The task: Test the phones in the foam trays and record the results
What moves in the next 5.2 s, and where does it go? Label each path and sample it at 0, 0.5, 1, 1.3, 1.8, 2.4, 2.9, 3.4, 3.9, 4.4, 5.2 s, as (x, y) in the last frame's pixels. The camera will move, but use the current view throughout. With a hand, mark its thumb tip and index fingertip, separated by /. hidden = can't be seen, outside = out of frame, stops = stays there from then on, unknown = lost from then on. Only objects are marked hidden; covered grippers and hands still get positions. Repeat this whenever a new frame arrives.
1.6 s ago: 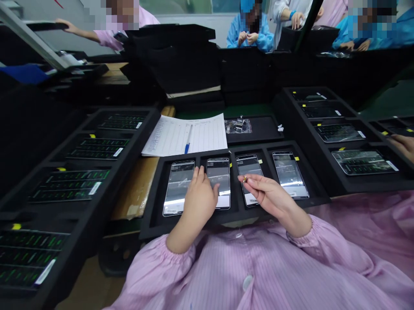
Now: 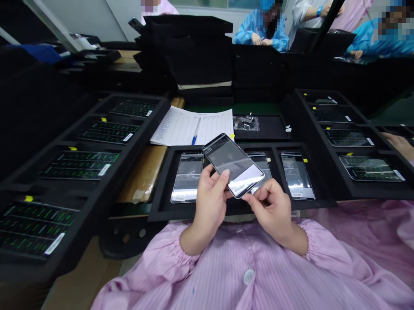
smartphone with grey and white screen: (233, 165) (232, 175) (266, 165) stops
smartphone with yellow sticker: (261, 169) (261, 169) (261, 169) (273, 175) (265, 152) (293, 150) (282, 173) (285, 180) stops
smartphone with yellow sticker: (298, 176) (298, 176) (298, 176) (298, 176) (298, 176) (298, 176) (298, 176) (298, 176) (292, 162) (282, 143) (286, 148)
small metal USB test plug: (248, 195) (268, 163) (292, 171) (296, 173) (282, 182) (292, 187) (310, 166) (316, 178) (324, 182) (308, 177) (312, 177)
left hand: (233, 169)/(221, 162) (222, 175)/(218, 164) (262, 156)/(260, 156) (268, 167)/(263, 161) (250, 151)/(246, 149) (273, 156)/(259, 150) (268, 169)/(266, 162) (297, 157)/(293, 154) (296, 159)/(291, 152) (275, 138)/(271, 136) (279, 143)/(274, 141)
right hand: (242, 195)/(260, 202) (274, 172)/(272, 161) (297, 166)/(284, 167) (300, 173)/(289, 168) (283, 185)/(284, 190) (280, 191)/(282, 193) (312, 174)/(311, 165) (325, 177)/(315, 174) (329, 181)/(329, 189) (313, 180)/(310, 172) (311, 188)/(316, 179)

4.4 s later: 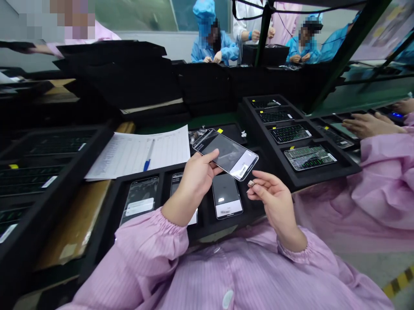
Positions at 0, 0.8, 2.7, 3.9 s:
right hand: (253, 185)/(254, 177) (256, 193)/(250, 186) unknown

